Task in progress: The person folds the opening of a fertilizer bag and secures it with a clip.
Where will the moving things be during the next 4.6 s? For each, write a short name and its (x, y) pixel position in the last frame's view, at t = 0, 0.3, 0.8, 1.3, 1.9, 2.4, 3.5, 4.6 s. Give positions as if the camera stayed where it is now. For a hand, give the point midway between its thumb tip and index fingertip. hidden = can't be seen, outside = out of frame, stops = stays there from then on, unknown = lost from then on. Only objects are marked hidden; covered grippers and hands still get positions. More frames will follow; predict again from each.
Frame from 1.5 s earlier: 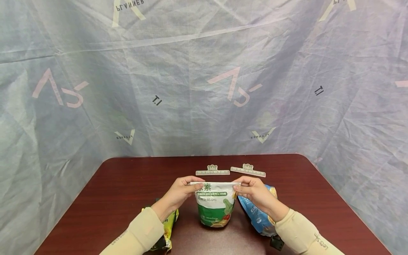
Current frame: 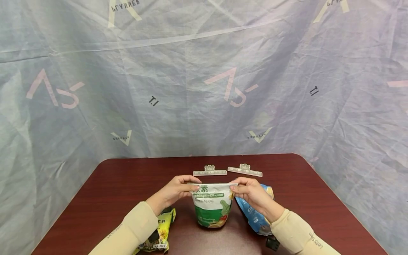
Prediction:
left hand: (201, 185) (198, 175) (198, 168) (201, 170) (206, 168) (213, 170) stops

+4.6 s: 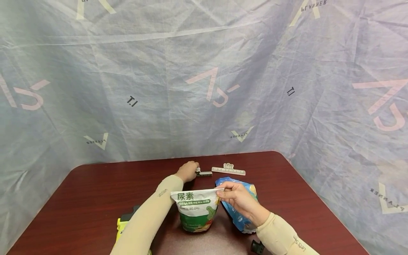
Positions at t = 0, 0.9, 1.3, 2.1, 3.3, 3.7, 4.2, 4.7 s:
white piano-pattern clip: (200, 173) (196, 172) (193, 171) (197, 172) (198, 185) (198, 187) (197, 189) (198, 192)
left hand: (197, 172) (195, 171) (194, 170) (201, 170) (204, 179) (204, 183) (204, 185) (204, 186)

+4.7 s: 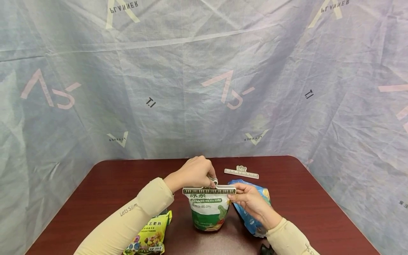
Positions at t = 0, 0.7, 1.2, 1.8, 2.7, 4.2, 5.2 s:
left hand: (216, 186) (216, 188) (216, 188) (215, 187) (191, 189) (191, 192) (188, 192)
right hand: (228, 193) (228, 193) (228, 193) (228, 190) (228, 190) (234, 186) (231, 185)

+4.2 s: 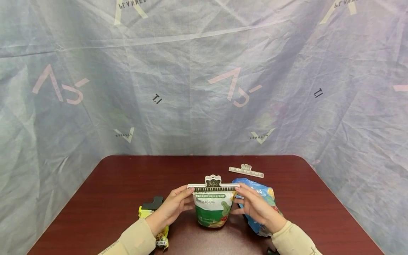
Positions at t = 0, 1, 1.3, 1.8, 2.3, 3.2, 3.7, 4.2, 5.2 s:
green and white fertilizer bag: (213, 208) (211, 208) (210, 210) (208, 213) (207, 216) (206, 220) (206, 221) (206, 224) (205, 227)
white piano-pattern clip: (213, 186) (209, 184) (207, 183) (205, 184) (205, 184) (204, 188) (205, 190) (205, 193) (205, 197)
left hand: (196, 189) (193, 189) (192, 188) (192, 187) (192, 188) (193, 201) (192, 202) (192, 205) (192, 211)
right hand: (238, 185) (236, 183) (236, 183) (232, 184) (229, 187) (224, 198) (223, 201) (220, 208) (220, 213)

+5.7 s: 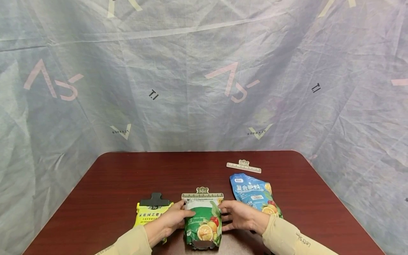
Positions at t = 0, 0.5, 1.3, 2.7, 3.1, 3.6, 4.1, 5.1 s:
white piano-pattern clip: (202, 193) (203, 193) (219, 198) stops
left hand: (190, 208) (191, 209) (204, 200) (237, 178) (239, 174) (245, 176) (246, 180) (243, 179)
right hand: (217, 209) (217, 209) (234, 197) (266, 182) (271, 183) (276, 185) (276, 187) (272, 192)

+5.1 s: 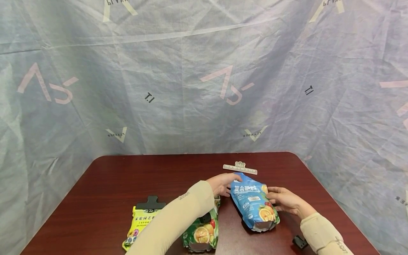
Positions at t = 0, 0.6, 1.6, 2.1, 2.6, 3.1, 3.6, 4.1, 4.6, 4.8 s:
blue fertilizer bag: (253, 202) (255, 201) (258, 201) (259, 202) (261, 204) stops
left hand: (239, 181) (237, 181) (239, 179) (242, 179) (246, 180) (248, 183) (249, 184) stops
right hand: (267, 193) (268, 192) (272, 189) (275, 188) (278, 189) (283, 192) (285, 193) stops

